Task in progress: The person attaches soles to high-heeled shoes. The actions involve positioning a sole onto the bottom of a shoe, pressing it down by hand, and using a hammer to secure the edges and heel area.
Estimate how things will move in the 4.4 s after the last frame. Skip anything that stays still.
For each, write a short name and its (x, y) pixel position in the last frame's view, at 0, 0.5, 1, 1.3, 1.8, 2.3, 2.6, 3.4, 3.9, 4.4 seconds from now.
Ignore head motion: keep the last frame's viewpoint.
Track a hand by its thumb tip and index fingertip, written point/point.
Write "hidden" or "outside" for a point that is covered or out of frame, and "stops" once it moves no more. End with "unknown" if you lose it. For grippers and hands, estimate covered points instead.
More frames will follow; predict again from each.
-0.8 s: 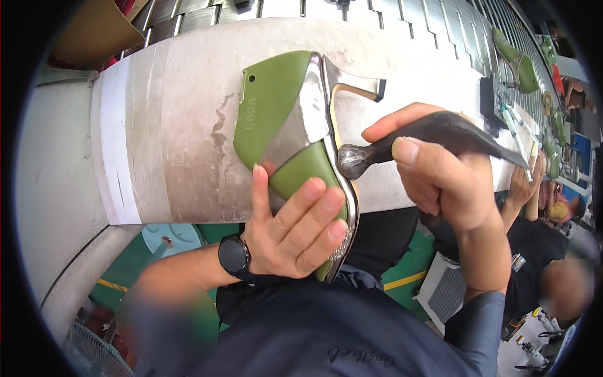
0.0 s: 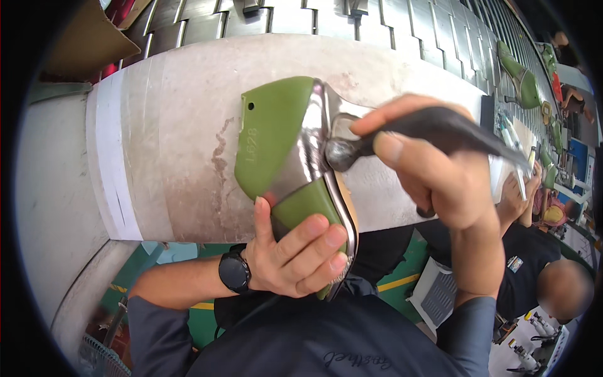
high-heeled shoe on green last: (298, 177) (298, 180) (327, 300) (307, 337) (308, 299) (308, 294) (312, 291) (312, 295) (311, 302) (313, 300)
black cobbler's hammer: (433, 132) (487, 287) (443, 181) (441, 181) (436, 183) (419, 268) (420, 276) (425, 168) (408, 231) (411, 280)
left hand: (328, 258)/(339, 252) (326, 233)/(336, 230) (357, 291)/(361, 267) (387, 375)/(351, 167) (349, 278)/(332, 236) (350, 293)/(330, 238) (354, 288)/(332, 231) (317, 277)/(332, 237) (327, 287)/(331, 243) (354, 298)/(333, 244)
right hand: (383, 136)/(362, 127) (490, 280)/(474, 234) (415, 158)/(403, 145) (420, 155)/(410, 141) (412, 160)/(407, 142) (411, 245)/(386, 223) (381, 261)/(370, 250) (421, 165)/(435, 143) (398, 207)/(410, 185) (383, 283)/(370, 253)

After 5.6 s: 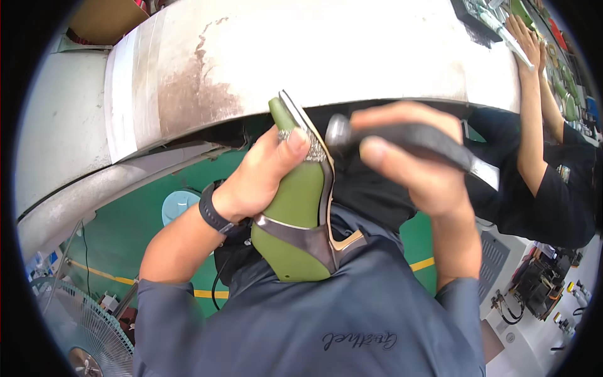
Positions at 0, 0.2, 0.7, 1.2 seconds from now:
high-heeled shoe on green last: (300, 196) (293, 198) (260, 159) (265, 19)
black cobbler's hammer: (415, 141) (398, 45) (410, 36) (410, 36)
left hand: (302, 129)/(323, 132) (281, 119)/(321, 143) (183, 80)/(271, 85) (210, 63)/(190, 43)
right hand: (374, 142)/(366, 107) (403, 51)/(407, 27) (314, 220)/(292, 189) (291, 58)/(308, 5)

